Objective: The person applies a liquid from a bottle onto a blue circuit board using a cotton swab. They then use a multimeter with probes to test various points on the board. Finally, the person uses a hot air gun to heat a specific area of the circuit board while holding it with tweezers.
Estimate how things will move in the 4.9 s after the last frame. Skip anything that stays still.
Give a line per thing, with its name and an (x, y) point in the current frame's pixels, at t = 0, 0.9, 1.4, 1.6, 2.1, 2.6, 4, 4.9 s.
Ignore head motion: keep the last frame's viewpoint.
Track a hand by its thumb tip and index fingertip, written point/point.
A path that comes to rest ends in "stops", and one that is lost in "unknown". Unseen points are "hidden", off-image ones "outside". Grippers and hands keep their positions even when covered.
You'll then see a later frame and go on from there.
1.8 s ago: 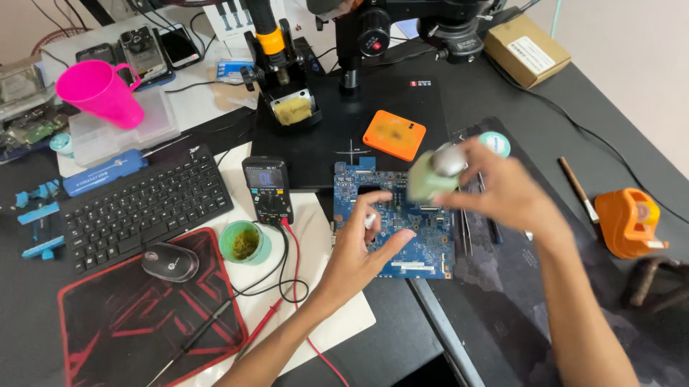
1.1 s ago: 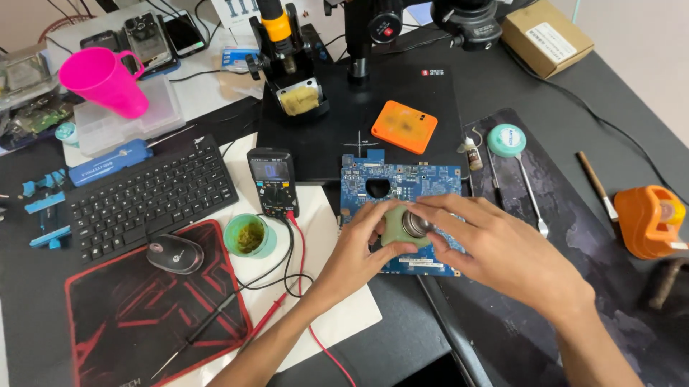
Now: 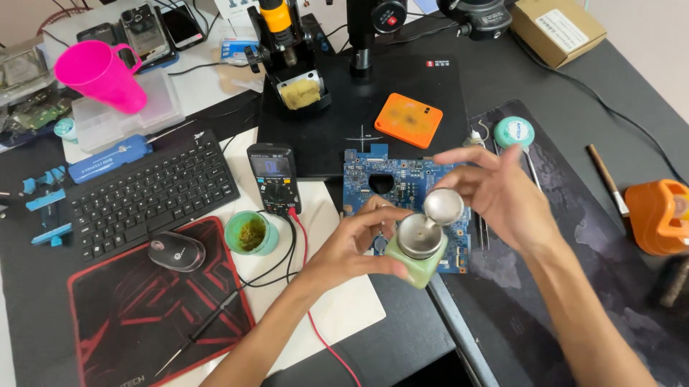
green pump bottle with metal flip lid: (417, 250) (396, 210) (388, 208) (388, 206) (389, 207) (391, 208) (392, 209) (424, 150)
white cotton wad: hidden (458, 157) (405, 199) (403, 196) (405, 197) (407, 198) (410, 199) (503, 139)
left hand: (404, 278)/(415, 220) (402, 238)/(391, 188) (404, 235)/(393, 186) (403, 232)/(393, 194) (403, 232)/(392, 194) (405, 234)/(394, 193) (408, 236)/(398, 193) (441, 171)/(420, 128)
right hand: (505, 146)/(440, 162) (466, 167)/(467, 154) (423, 221)/(411, 200) (429, 226)/(409, 197) (444, 229)/(414, 198) (438, 228)/(413, 200) (443, 231)/(415, 203) (519, 143)/(507, 139)

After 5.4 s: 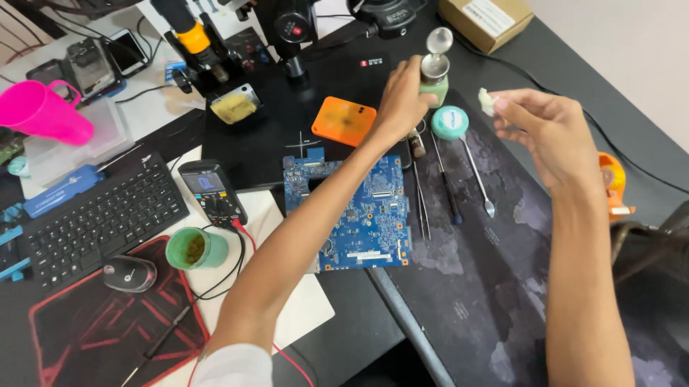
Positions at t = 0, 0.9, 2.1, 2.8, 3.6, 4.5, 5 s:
white cotton wad: (487, 102) (414, 136) (333, 179) (343, 177) (336, 186) (329, 187) (338, 178)
left hand: (433, 97)/(425, 68) (358, 189)/(324, 143) (325, 273)/(274, 214) (328, 275)/(281, 214) stops
right hand: (501, 104)/(492, 100) (430, 143)/(421, 137) (348, 189)/(337, 177) (353, 187)/(348, 179) (349, 195)/(345, 187) (341, 197)/(339, 188) (352, 184)/(354, 174)

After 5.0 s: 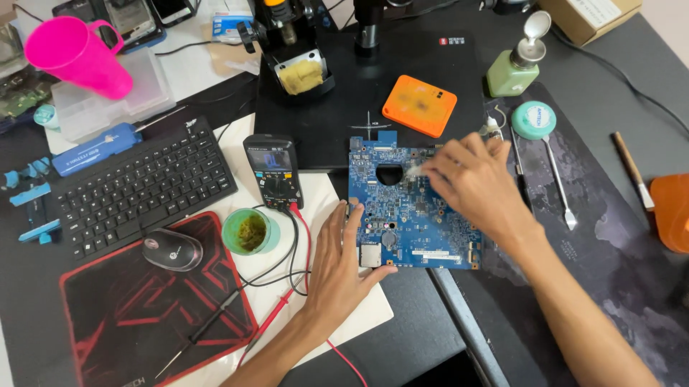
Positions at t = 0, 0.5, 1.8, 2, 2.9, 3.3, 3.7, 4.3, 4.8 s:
white cotton wad: (415, 171) (408, 175) (406, 179) (409, 179) (415, 188) (415, 184) (420, 175) (422, 171) (408, 181)
right hand: (430, 179)/(433, 168) (419, 178)/(422, 171) (417, 183)/(420, 174) (421, 179)/(423, 171) (428, 192)/(412, 184) (415, 196)/(418, 179) (424, 188)/(420, 175) (429, 183)/(422, 168) (420, 186)/(416, 180)

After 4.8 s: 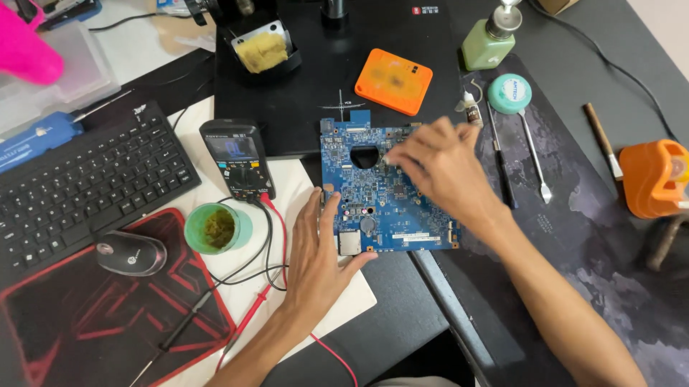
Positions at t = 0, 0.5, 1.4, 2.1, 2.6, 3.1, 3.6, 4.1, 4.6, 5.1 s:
orange rectangular pad: (393, 82) (393, 82) (393, 82) (393, 82) (378, 198) (379, 203) (379, 194) stops
red multimeter probe: (251, 311) (251, 311) (251, 311) (251, 311) (251, 311) (251, 311) (251, 311) (269, 317) (444, 239) (431, 274)
black multimeter probe: (180, 327) (180, 327) (180, 327) (180, 327) (180, 327) (180, 327) (185, 313) (190, 301) (311, 330) (374, 274)
left hand: (375, 255)/(332, 193) (374, 257)/(331, 195) (373, 255)/(331, 194) (372, 257)/(331, 195) (378, 262)/(327, 196) (375, 263)/(346, 211) (197, 284)/(194, 282) (173, 332)/(178, 305) (321, 342)/(338, 325) (391, 290)/(391, 295)
right hand: (399, 164)/(395, 158) (394, 158)/(394, 150) (440, 141)/(448, 116) (402, 117)/(423, 51) (400, 239)/(409, 173) (392, 237)/(389, 194) (297, 308)/(270, 303) (270, 331)/(256, 328) (428, 238)/(430, 227) (393, 298)/(415, 284)

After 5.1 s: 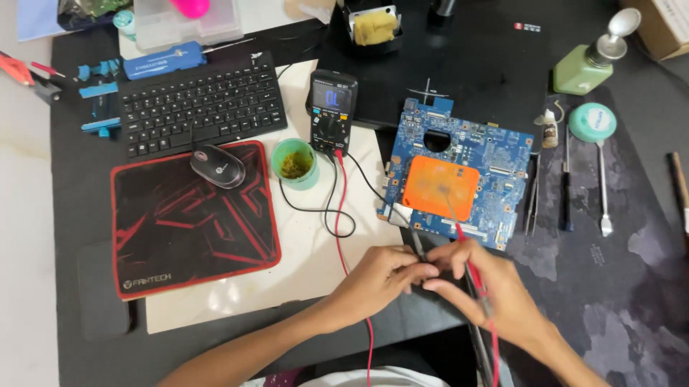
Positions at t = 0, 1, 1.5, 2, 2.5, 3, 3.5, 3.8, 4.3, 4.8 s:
mint green cup of flux: (295, 163) (299, 165) (452, 57) (439, 51) stops
red multimeter probe: (474, 272) (426, 260) (425, 255) (432, 258) (421, 255) (412, 242) (421, 249) (431, 246) (441, 282) (515, 275)
black multimeter probe: (421, 255) (413, 273) (413, 270) (416, 270) (391, 258) (378, 245) (388, 250) (400, 247) (434, 238) (477, 227)
left hand: (432, 275)/(428, 283) (324, 185)/(289, 150) (460, 79)/(442, 40) (393, 134)/(374, 98) (328, 123)/(286, 80) (330, 116)/(306, 77) (337, 117)/(316, 83) (338, 111)/(326, 90) (345, 137)/(319, 87) (450, 274)/(493, 269)
right hand: (435, 281)/(461, 273) (411, 284)/(421, 275) (413, 284)/(419, 277) (412, 283)/(428, 277) (391, 271)/(411, 265) (378, 255)/(400, 249) (389, 258)/(411, 253) (399, 261)/(424, 254) (431, 289)/(449, 295) (466, 261)/(507, 283)

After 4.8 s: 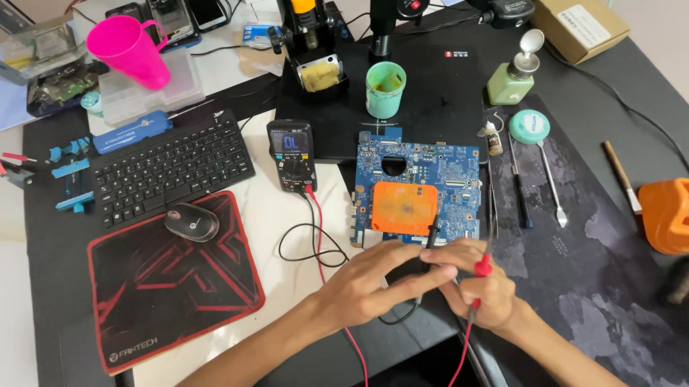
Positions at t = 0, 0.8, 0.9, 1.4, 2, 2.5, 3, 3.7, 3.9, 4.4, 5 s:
red multimeter probe: (481, 276) (485, 186) (489, 177) (485, 192) (486, 191) (505, 184) (512, 190) (467, 218) stops
black multimeter probe: (431, 239) (402, 183) (403, 182) (401, 181) (403, 186) (373, 172) (378, 190) (376, 206) (375, 206) (379, 206) (381, 206)
left hand: (417, 287)/(448, 275) (402, 184)/(402, 179) (411, 182)/(419, 177) (408, 181)/(420, 178) (414, 185)/(426, 180) (391, 177)/(396, 172) (398, 190)/(393, 183) (394, 204)/(389, 198) stops
right hand: (433, 271)/(471, 286) (474, 175)/(468, 154) (480, 172)/(464, 157) (460, 186)/(460, 179) (458, 189)/(461, 184) (494, 171)/(500, 152) (485, 182)/(474, 177) (440, 208)/(445, 199) stops

